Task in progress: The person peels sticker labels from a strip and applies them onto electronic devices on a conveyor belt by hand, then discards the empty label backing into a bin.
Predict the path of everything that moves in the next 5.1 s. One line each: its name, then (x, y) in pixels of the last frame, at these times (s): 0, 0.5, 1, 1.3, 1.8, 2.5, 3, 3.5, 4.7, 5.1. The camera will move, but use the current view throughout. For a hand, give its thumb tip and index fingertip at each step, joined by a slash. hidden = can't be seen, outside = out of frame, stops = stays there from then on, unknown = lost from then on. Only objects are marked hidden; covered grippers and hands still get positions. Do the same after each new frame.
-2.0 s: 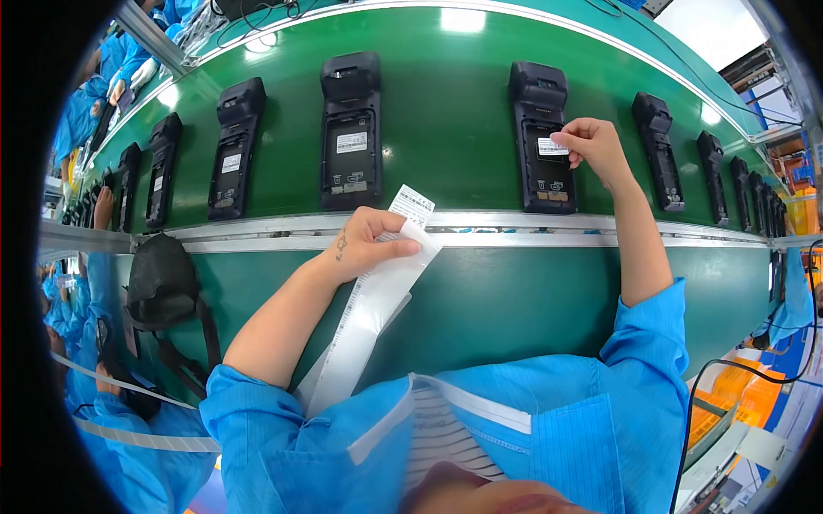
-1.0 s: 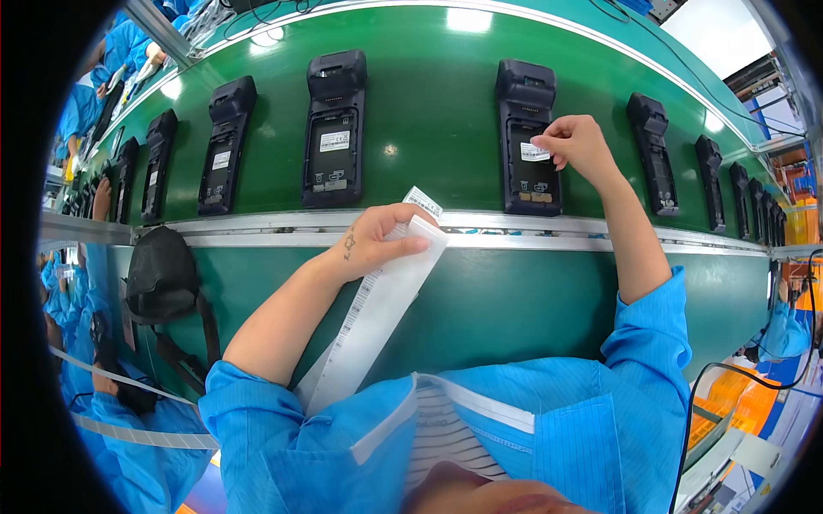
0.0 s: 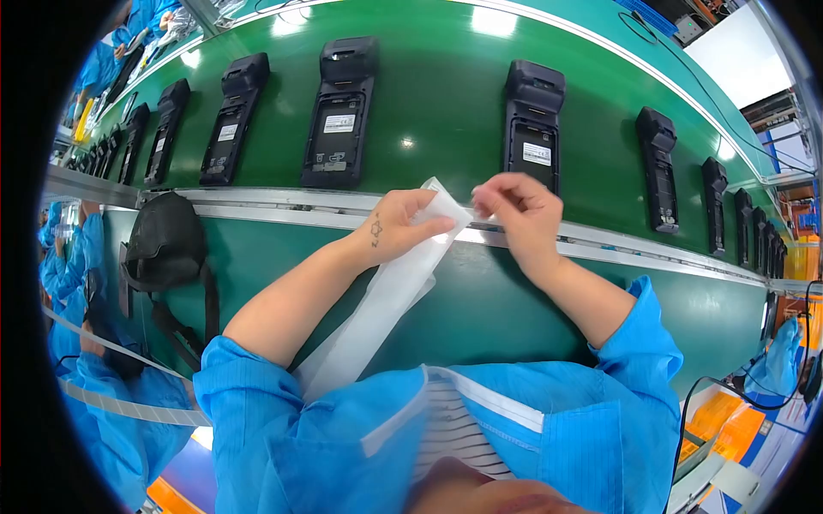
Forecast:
long white label backing strip: (392, 285) (406, 290) (422, 292) (432, 292) (430, 310) (388, 490) outside outside hidden outside
left hand: (451, 227)/(456, 222) (466, 228)/(467, 226) (481, 229)/(484, 230) (491, 230)/(493, 231) (507, 247)/(497, 226) (510, 509)/(513, 478) unknown
right hand: (488, 188)/(491, 187) (542, 141)/(548, 146) (542, 143)/(547, 147) (540, 144)/(547, 148) (566, 155)/(577, 148) (585, 189)/(594, 168) (399, 340)/(381, 320) (97, 402)/(91, 363) unknown

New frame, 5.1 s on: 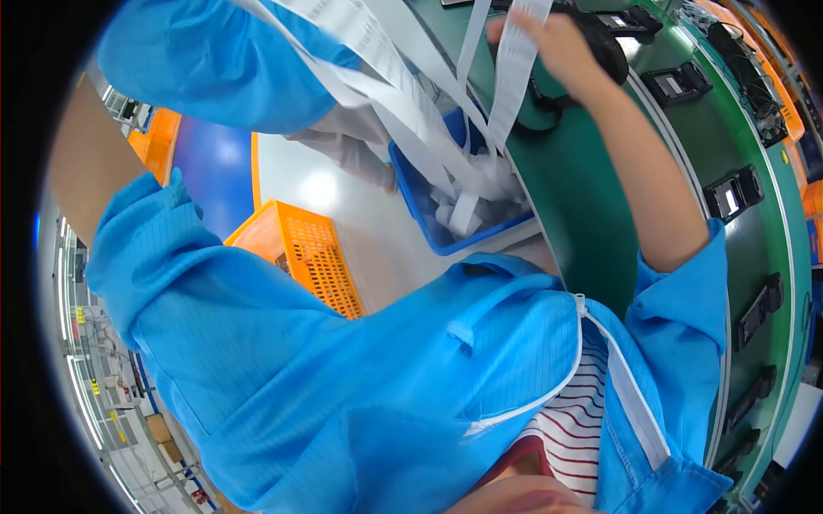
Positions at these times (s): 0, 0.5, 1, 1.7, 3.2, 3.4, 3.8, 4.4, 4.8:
long white label backing strip: (373, 71) outside outside (203, 236) hidden hidden (263, 198) (457, 137) (702, 282)
right hand: (512, 18)/(497, 30) (539, 71)/(527, 59) (590, 76)/(571, 44) outside unknown

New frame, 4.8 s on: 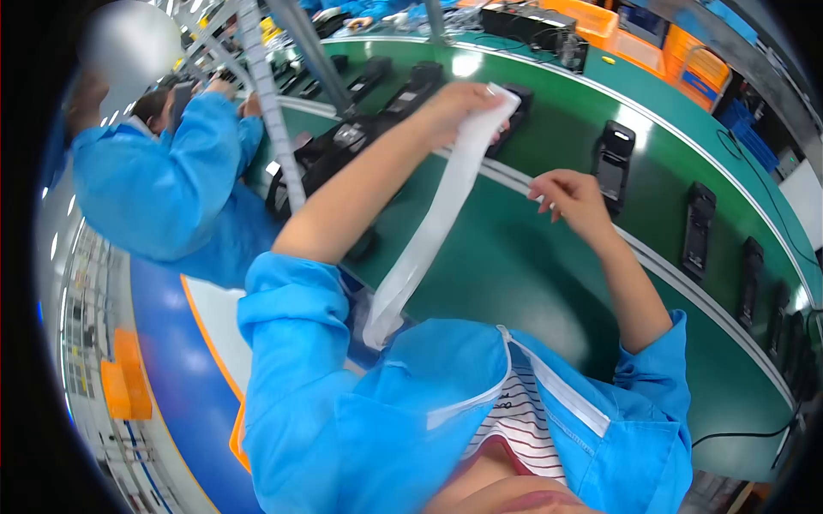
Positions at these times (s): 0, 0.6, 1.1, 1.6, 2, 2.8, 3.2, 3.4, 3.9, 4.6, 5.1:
long white label backing strip: (440, 218) (520, 232) (531, 233) (536, 240) (546, 238) (541, 233) (548, 234) (549, 235) (557, 243) (575, 254) (583, 256)
white barcode label: hidden (587, 178) (586, 187) (590, 188) (598, 187) (615, 168) stops
left hand: (496, 98)/(502, 105) (590, 202)/(588, 206) (587, 202)/(589, 202) (590, 208)/(590, 211) (598, 209)/(599, 213) (595, 192)/(595, 194) (600, 189)/(601, 191) (600, 188)/(600, 190) (607, 188)/(607, 194) (620, 194)/(618, 198) (630, 203)/(629, 205)
right hand: (537, 185)/(531, 188) (593, 177)/(593, 182) (590, 184)/(596, 186) (591, 182)/(592, 190) (596, 190)/(596, 194) (619, 160)/(621, 165) (617, 162)/(620, 167) (617, 162)/(620, 168) (617, 166)/(626, 169) (627, 171)/(628, 173) (617, 159)/(621, 165)

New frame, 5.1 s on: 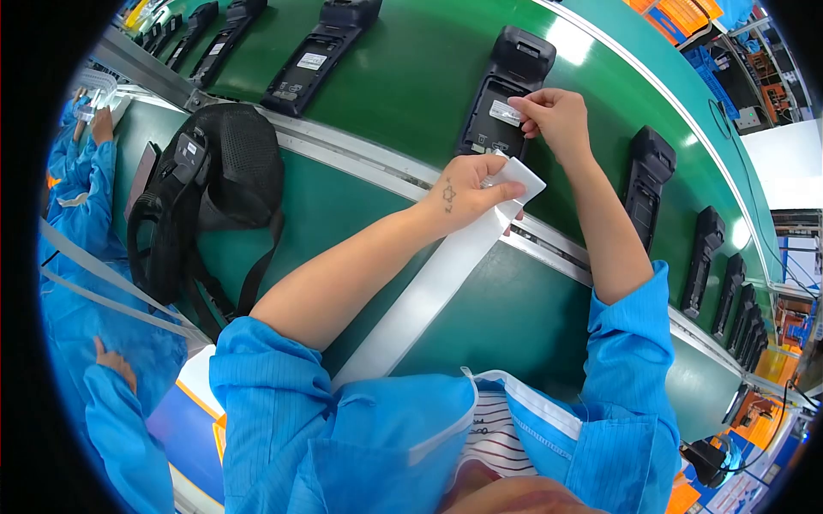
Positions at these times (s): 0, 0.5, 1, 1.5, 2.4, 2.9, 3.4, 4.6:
long white label backing strip: (435, 283) (447, 288) (455, 309) (471, 321) (514, 339) (535, 321) (538, 321) (559, 333)
white barcode label: hidden hidden hidden hidden hidden (597, 217) (636, 208) (632, 205)
left hand: (525, 191)/(524, 188) (537, 197)/(534, 194) (549, 209)/(552, 205) (574, 251)/(581, 241) (595, 281)/(595, 271) (601, 263)/(603, 257) (599, 264)/(597, 258) (629, 254)/(619, 261)
right hand: (514, 100)/(521, 106) (513, 101)/(519, 105) (522, 114)/(544, 110) (577, 218)/(578, 213) (608, 252)/(615, 258) (615, 227)/(616, 224) (649, 204)/(647, 207) (639, 210)/(646, 218)

